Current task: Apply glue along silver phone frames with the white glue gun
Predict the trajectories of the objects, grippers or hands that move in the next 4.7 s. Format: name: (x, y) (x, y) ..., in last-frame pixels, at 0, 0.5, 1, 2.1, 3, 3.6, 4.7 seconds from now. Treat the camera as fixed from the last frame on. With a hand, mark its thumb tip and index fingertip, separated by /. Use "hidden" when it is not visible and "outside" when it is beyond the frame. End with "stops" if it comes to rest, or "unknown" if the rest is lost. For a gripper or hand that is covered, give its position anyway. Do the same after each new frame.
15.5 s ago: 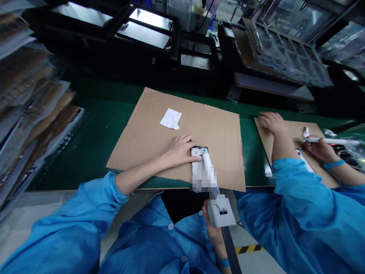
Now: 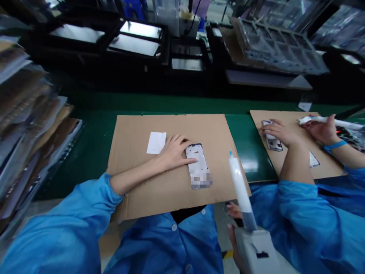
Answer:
white glue gun: (253, 232) (238, 227) (227, 224) (228, 223) (228, 220) stops
silver phone frame: (197, 165) (197, 172) stops
left hand: (197, 161)/(194, 145) (198, 164)/(195, 151) (198, 167)/(195, 154) stops

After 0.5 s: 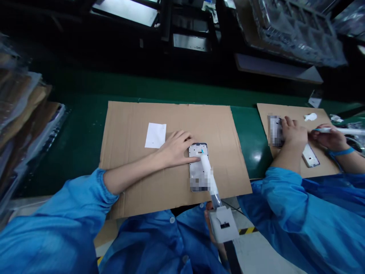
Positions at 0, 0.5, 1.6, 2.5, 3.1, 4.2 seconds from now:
white glue gun: (232, 216) (222, 212) (222, 211) (223, 208) stops

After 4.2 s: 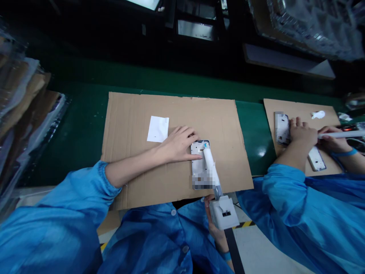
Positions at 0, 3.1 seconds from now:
right hand: (293, 123)/(291, 121) (293, 121)/(293, 112)

